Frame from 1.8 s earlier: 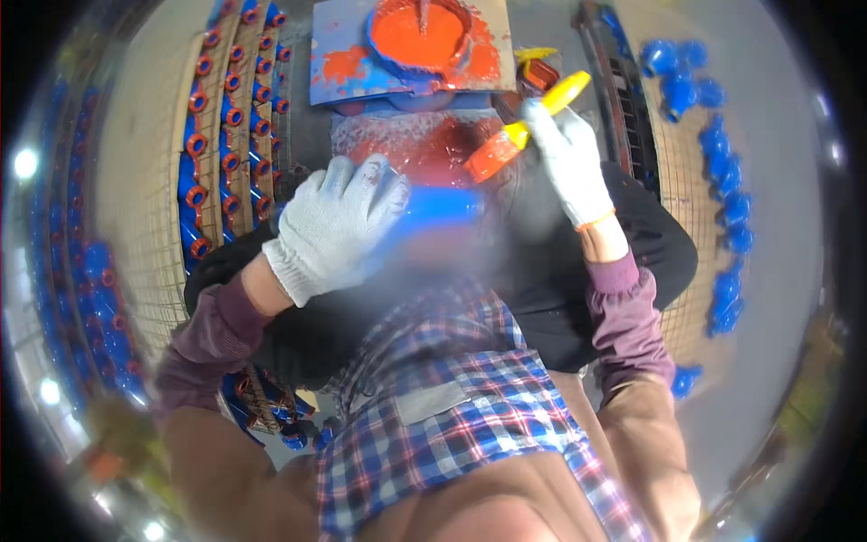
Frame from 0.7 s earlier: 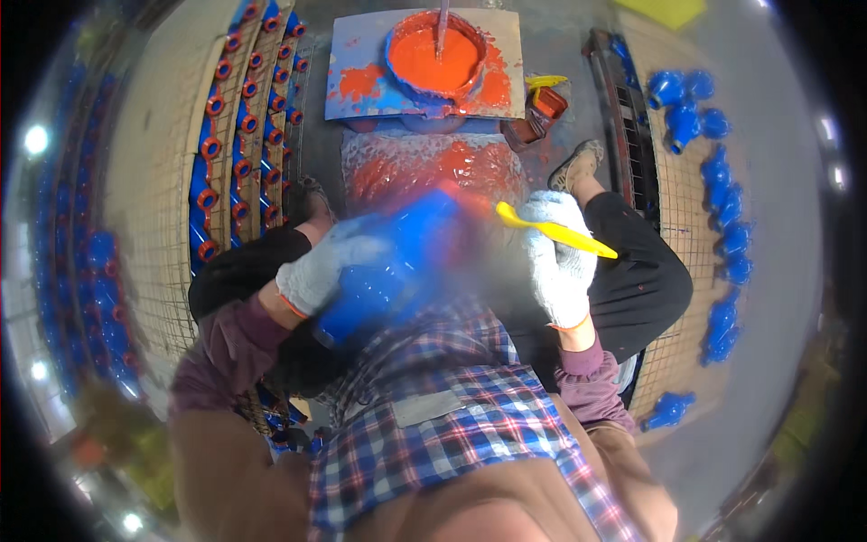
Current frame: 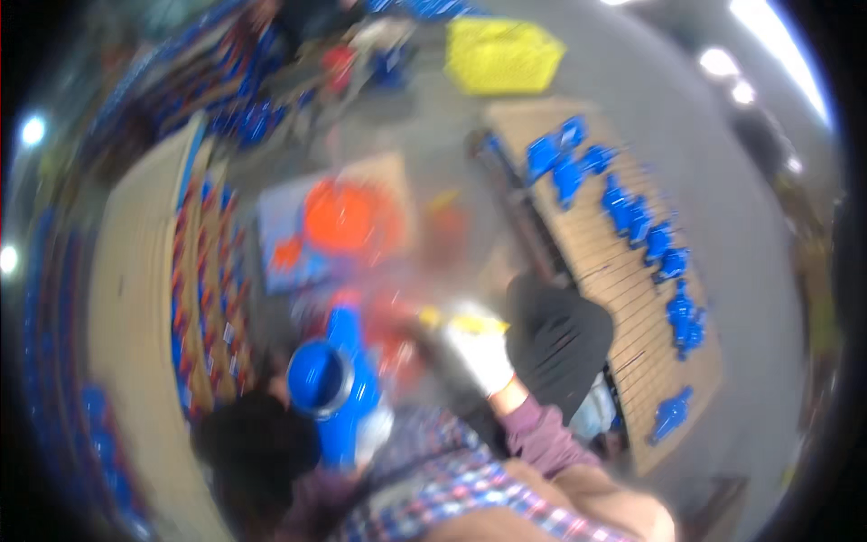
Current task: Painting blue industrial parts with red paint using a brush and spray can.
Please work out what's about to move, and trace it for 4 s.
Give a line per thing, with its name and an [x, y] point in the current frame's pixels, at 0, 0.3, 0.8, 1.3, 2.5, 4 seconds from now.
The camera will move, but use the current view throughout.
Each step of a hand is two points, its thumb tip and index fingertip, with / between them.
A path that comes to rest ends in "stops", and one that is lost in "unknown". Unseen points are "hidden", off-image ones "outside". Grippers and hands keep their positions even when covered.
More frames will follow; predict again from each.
yellow-handled paintbrush: [447, 321] [459, 302] [434, 221] [374, 212] [407, 281] [423, 330]
blue valve housing: [339, 383] [324, 345] [317, 343] [299, 330] [345, 346] [325, 303]
left hand: [318, 368]/[371, 353] [260, 358]/[306, 320] [278, 310]/[326, 314] [300, 344]/[287, 303] [356, 365]/[329, 319] [290, 274]/[333, 266]
right hand: [440, 332]/[443, 319] [463, 319]/[465, 300] [433, 218]/[434, 211] [363, 219]/[380, 211] [393, 292]/[394, 275] [426, 348]/[416, 337]

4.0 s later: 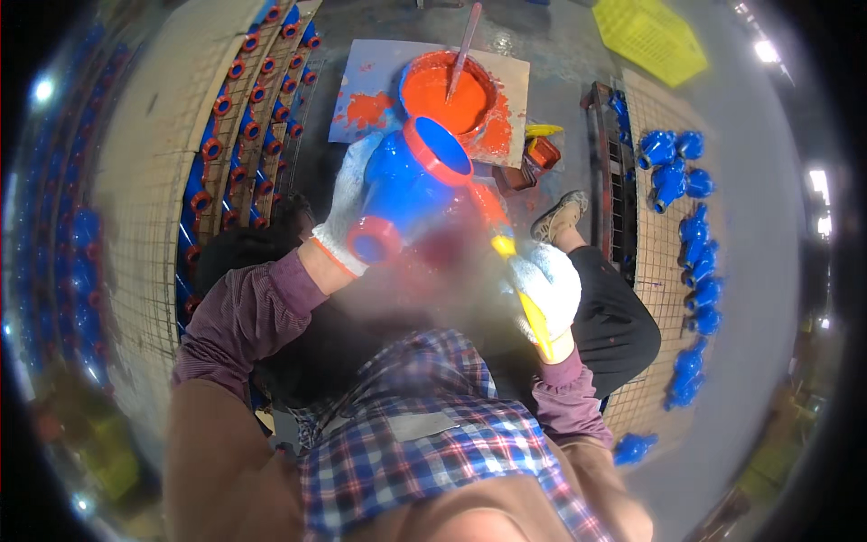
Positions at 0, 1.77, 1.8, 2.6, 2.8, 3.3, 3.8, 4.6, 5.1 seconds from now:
yellow-handled paintbrush: [512, 264] [537, 230] [538, 229] [576, 258] [597, 280] [573, 242] [563, 279] [539, 317] [552, 226]
blue valve housing: [410, 183] [411, 272] [413, 272] [416, 267] [427, 281] [433, 276] [407, 265] [401, 245] [431, 274]
left hand: [381, 132]/[440, 144] [393, 232]/[423, 235] [387, 224]/[425, 236] [401, 334]/[417, 206] [417, 334]/[428, 227] [408, 286]/[445, 241] [411, 276]/[410, 221] [400, 259]/[387, 212] [428, 308]/[424, 236]
right hand: [503, 284]/[505, 270] [541, 241]/[547, 225] [543, 242]/[549, 227] [585, 277]/[588, 260] [606, 293]/[614, 277] [562, 246]/[571, 226] [556, 282]/[572, 265] [534, 324]/[550, 313] [536, 234]/[547, 213]

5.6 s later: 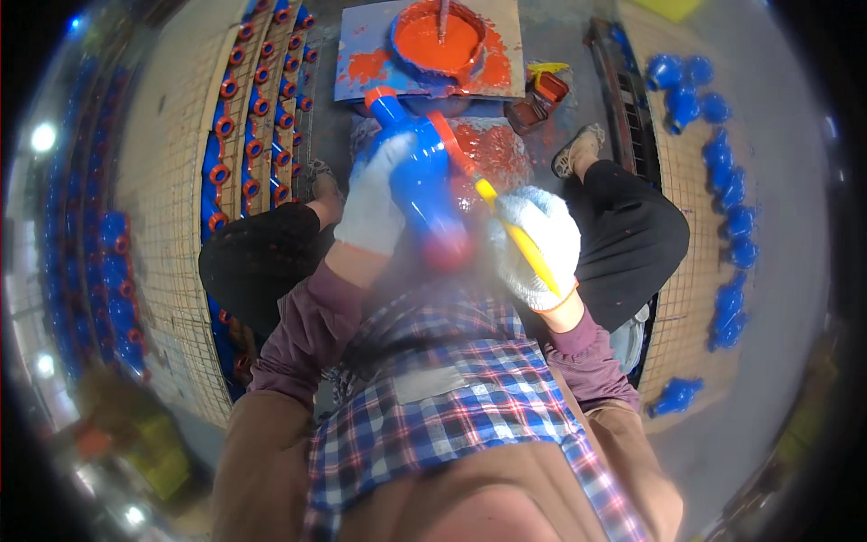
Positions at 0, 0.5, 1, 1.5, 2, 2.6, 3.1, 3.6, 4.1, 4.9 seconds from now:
yellow-handled paintbrush: [501, 217] [456, 125] [325, 151] [355, 92] [320, 88] [344, 71] [330, 106] [702, 191] [656, 410] [752, 304]
blue valve housing: [417, 169] [189, 147] [209, 114] [252, 82] [172, 105] [110, 182] hidden hidden hidden hidden
blue valve housing: [676, 396] [676, 396] [676, 396] [676, 396] [676, 396] [676, 396] [676, 396] [676, 396] [679, 378] [710, 299]
left hand: [405, 135]/[413, 133] [170, 146]/[208, 117] [189, 121]/[231, 92] [236, 73]/[257, 63] [171, 106]/[179, 103] [117, 160]/[107, 183] [110, 170]/[106, 177] [173, 133]/[159, 132] [274, 84]/[259, 73] [450, 112]/[455, 64]
right hand: [485, 221]/[494, 206] [460, 147]/[447, 123] [339, 185]/[325, 161] [367, 118]/[355, 84] [349, 119]/[323, 95] [366, 75]/[352, 63] [345, 106]/[316, 86] [667, 206]/[677, 184] [663, 388]/[660, 398] [731, 297]/[741, 298]

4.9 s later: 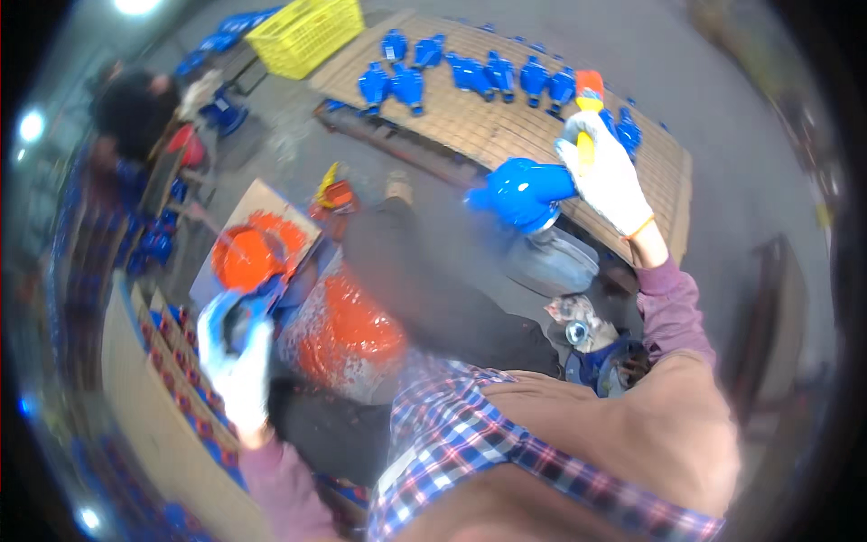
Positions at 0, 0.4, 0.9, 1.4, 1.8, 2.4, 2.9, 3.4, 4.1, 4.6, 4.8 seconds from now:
yellow-handled paintbrush: [587, 119] [224, 196] [306, 242] [300, 266] [315, 363] [303, 358] [318, 367] [307, 368] [311, 390] stops
blue valve housing: [524, 192] [282, 341] [239, 384] [235, 388] [238, 382] [256, 353] [267, 353] [253, 363] [251, 383] [255, 380] [256, 376]
spray paint can: [499, 233] [499, 233] hidden hidden hidden [517, 229] [518, 230] [488, 223] [345, 304] [405, 388] [413, 388]
left hand: [262, 326]/[236, 300] [363, 360]/[281, 285] [208, 394]/[237, 348] [221, 384]/[235, 352] [224, 382]/[248, 337] [269, 346]/[259, 329] [248, 355]/[269, 339] [261, 342]/[267, 334] [225, 371]/[247, 335] [230, 385]/[261, 352] [233, 379]/[261, 349]
right hand: [566, 144]/[575, 131] [230, 248]/[223, 218] [319, 194]/[297, 219] [310, 233]/[300, 249] [324, 360]/[293, 367] [511, 205]/[510, 197] [504, 229]/[523, 208] [478, 234]/[489, 195] [304, 356]/[246, 312] [366, 427]/[321, 363] [384, 427]/[335, 359]

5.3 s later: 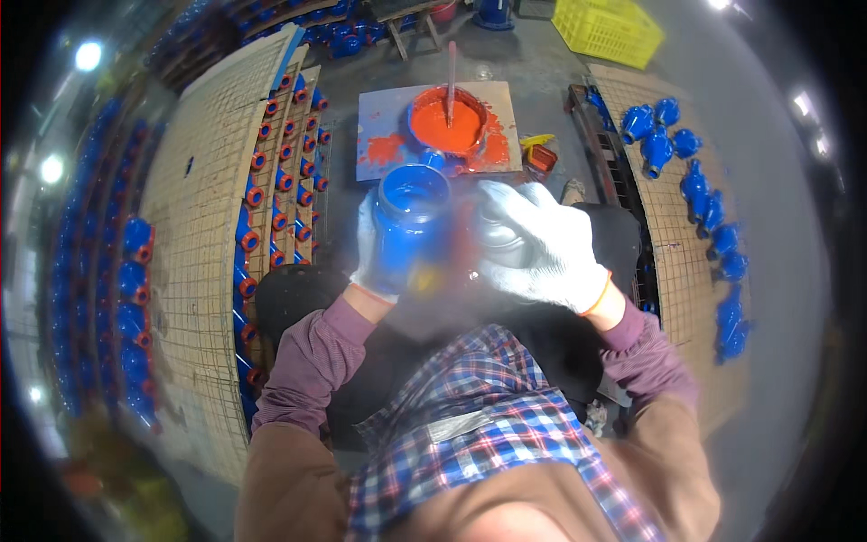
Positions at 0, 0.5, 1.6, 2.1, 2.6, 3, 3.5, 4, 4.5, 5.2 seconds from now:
yellow-handled paintbrush: [424, 278] [422, 282] [416, 262] [418, 247] [455, 228] [472, 231] [516, 134] [476, 126] [536, 151] [502, 175]
blue valve housing: [410, 220] [413, 224] [387, 210] [389, 197] [418, 182] [410, 190] [389, 218] [388, 244] [406, 235] [448, 261]
spray paint can: [499, 240] [477, 221] [641, 253] [599, 325] hidden hidden hidden hidden hidden hidden
left hand: [384, 191]/[426, 187] [401, 200]/[433, 194] [359, 195]/[405, 192] [355, 185]/[413, 186] [367, 170]/[430, 146] [361, 172]/[403, 142] [337, 197]/[402, 188] [337, 225]/[382, 220] [389, 240]/[394, 216] [419, 279]/[437, 224]
right hand: [492, 264]/[496, 180] [479, 240]/[436, 190] [632, 249]/[671, 208] [601, 308]/[613, 300] [535, 244]/[538, 218] [470, 233]/[456, 216] [513, 134]/[517, 125] [465, 131]/[478, 130] [542, 143]/[533, 146] [498, 156]/[505, 165]

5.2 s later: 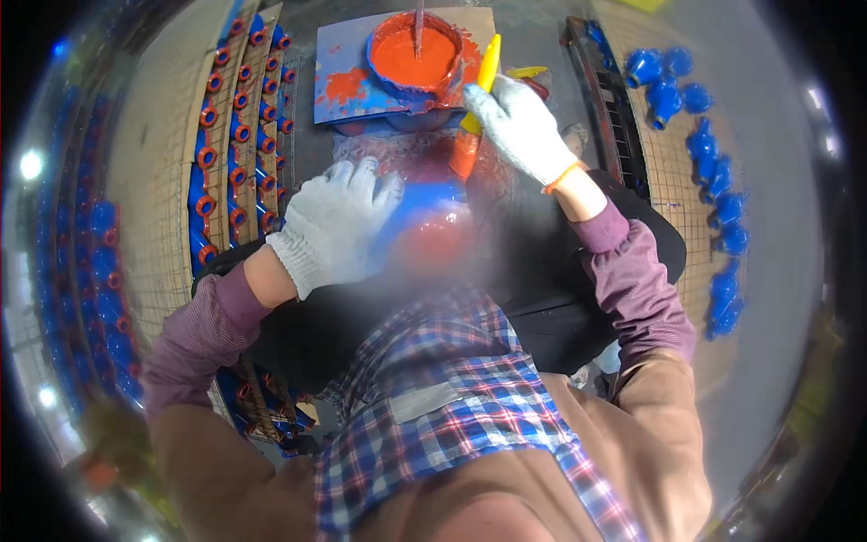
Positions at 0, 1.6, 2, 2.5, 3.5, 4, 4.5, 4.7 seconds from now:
yellow-handled paintbrush: [474, 115] [515, 167] [567, 133] [478, 46] [435, 97] [471, 93] [463, 172] [463, 180]
blue valve housing: [406, 220] [380, 231] [380, 200] [361, 195] [407, 209] [404, 192] [375, 155] [378, 151]
left hand: [374, 240]/[392, 176] [365, 208]/[412, 183] [310, 168]/[383, 161] [328, 170]/[357, 168] [409, 250]/[433, 260] [396, 211]/[414, 188] [353, 121]/[363, 116] [330, 105]/[367, 107]
right hand: [469, 93]/[480, 102] [526, 186]/[527, 166] [582, 144]/[584, 121] [470, 42]/[484, 48] [427, 74]/[437, 86] [464, 89]/[464, 76] [453, 186]/[455, 165] [456, 202]/[454, 182]

